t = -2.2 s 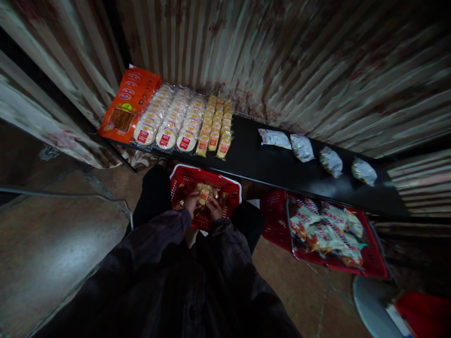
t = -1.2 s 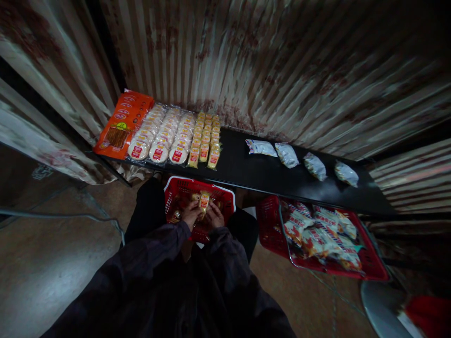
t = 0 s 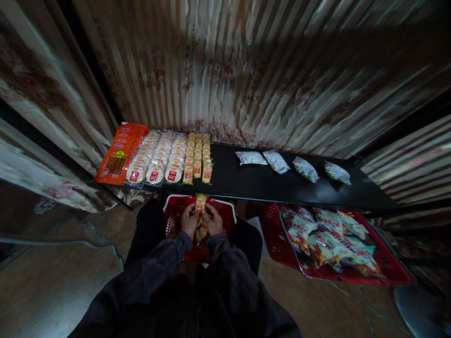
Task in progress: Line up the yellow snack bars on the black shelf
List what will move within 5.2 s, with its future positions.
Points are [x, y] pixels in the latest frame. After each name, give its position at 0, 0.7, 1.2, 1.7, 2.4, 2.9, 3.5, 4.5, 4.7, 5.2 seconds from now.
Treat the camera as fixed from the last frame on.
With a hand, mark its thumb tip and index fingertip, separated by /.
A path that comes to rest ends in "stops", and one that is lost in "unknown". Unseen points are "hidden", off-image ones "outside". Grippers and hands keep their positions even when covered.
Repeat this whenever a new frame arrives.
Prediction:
yellow snack bar: [200, 204] [199, 187] [200, 181] [199, 177] [199, 175] stops
left hand: [201, 210]/[198, 204] [196, 197]/[196, 191] [194, 193]/[195, 185] [193, 189]/[195, 181] [194, 189]/[196, 181] [194, 188]/[197, 181] [193, 190]/[198, 181] [198, 181]/[201, 170] stops

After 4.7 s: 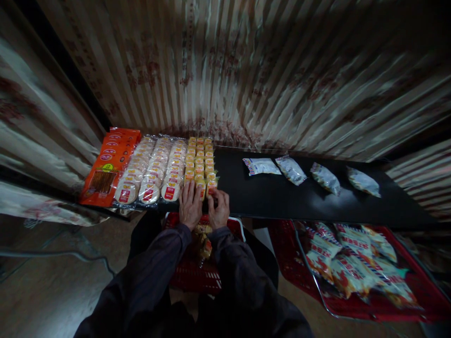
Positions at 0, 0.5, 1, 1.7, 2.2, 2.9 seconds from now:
right hand: [211, 197]/[211, 190] [210, 191]/[216, 181] stops

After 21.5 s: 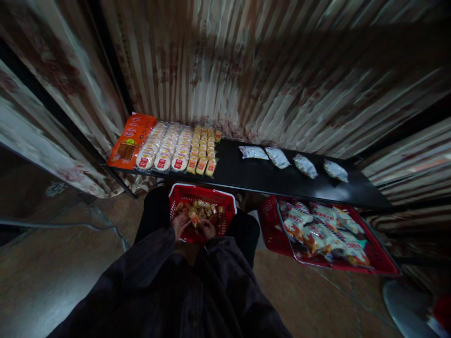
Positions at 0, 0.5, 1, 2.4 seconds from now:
yellow snack bar: [195, 218] [192, 221] [188, 226] [188, 225]
left hand: [184, 216]/[184, 213] [185, 220]/[187, 219] [189, 224]/[187, 220] [185, 219]/[187, 215]

